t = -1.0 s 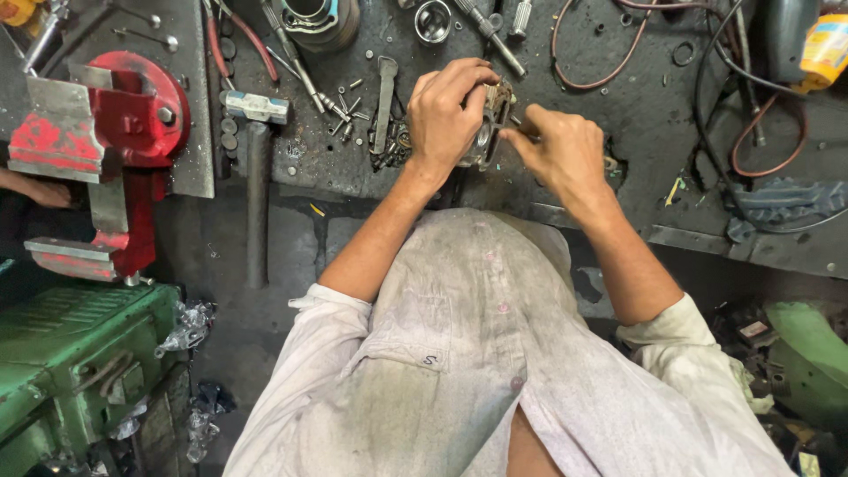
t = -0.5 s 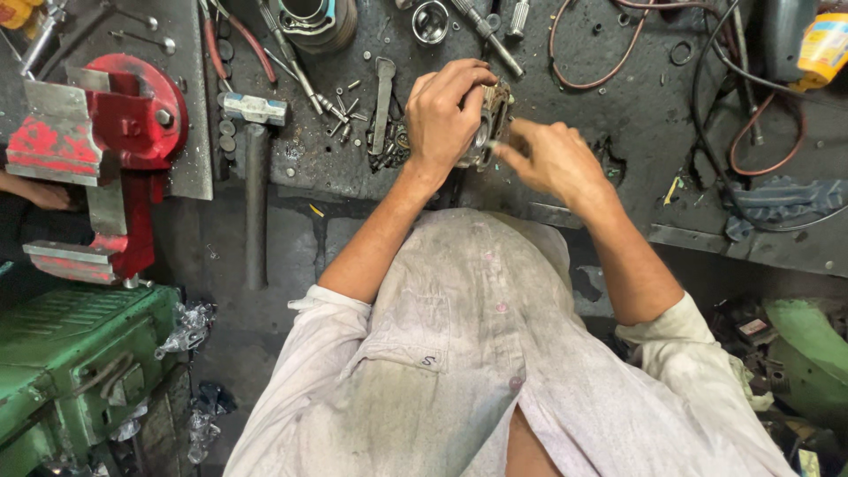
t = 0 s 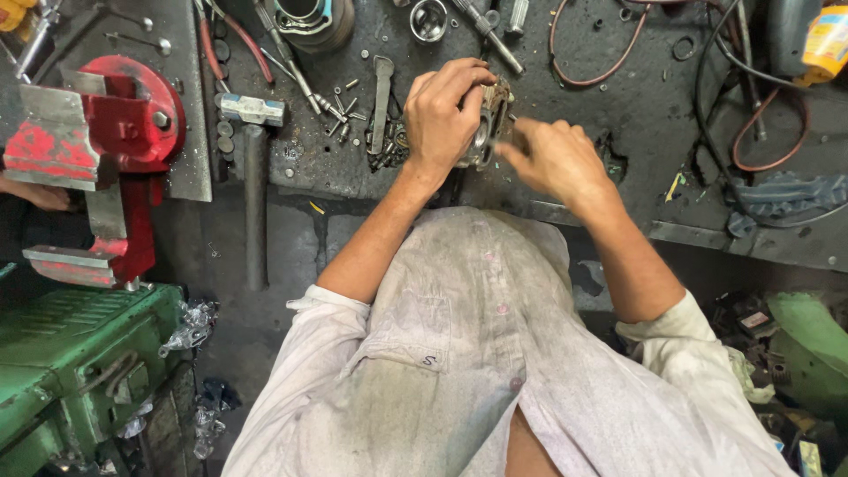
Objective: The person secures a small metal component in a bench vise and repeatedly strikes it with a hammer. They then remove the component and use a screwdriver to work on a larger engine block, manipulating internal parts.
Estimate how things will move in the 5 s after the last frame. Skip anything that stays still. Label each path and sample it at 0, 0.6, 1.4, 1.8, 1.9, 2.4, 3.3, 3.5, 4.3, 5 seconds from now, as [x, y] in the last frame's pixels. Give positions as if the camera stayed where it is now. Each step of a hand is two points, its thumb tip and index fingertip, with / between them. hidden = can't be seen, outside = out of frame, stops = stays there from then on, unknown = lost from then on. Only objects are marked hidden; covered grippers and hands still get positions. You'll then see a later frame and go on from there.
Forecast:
right hand: [495, 153]/[517, 146] [490, 170]/[513, 164] [490, 160]/[509, 152] [491, 161]/[506, 148] [492, 160]/[509, 147] [496, 152]/[513, 137] [504, 146]/[528, 136] [501, 151]/[528, 143] [493, 147]/[518, 141] [494, 148]/[520, 144]

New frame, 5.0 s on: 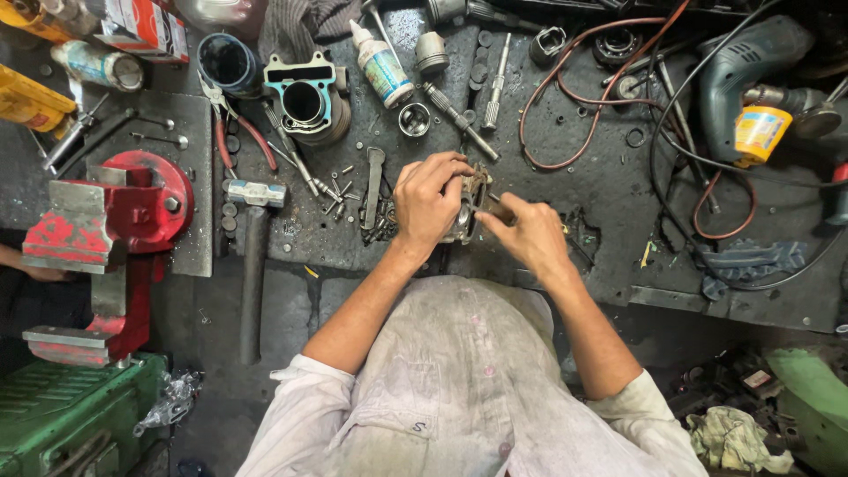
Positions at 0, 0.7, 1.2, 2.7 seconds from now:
left hand: [455, 174]/[466, 171] [456, 175]/[467, 171] [457, 175]/[467, 171] [459, 227]/[465, 165]
right hand: [477, 221]/[501, 216] [479, 223]/[500, 220] [478, 228]/[500, 226] [524, 225]/[531, 220]

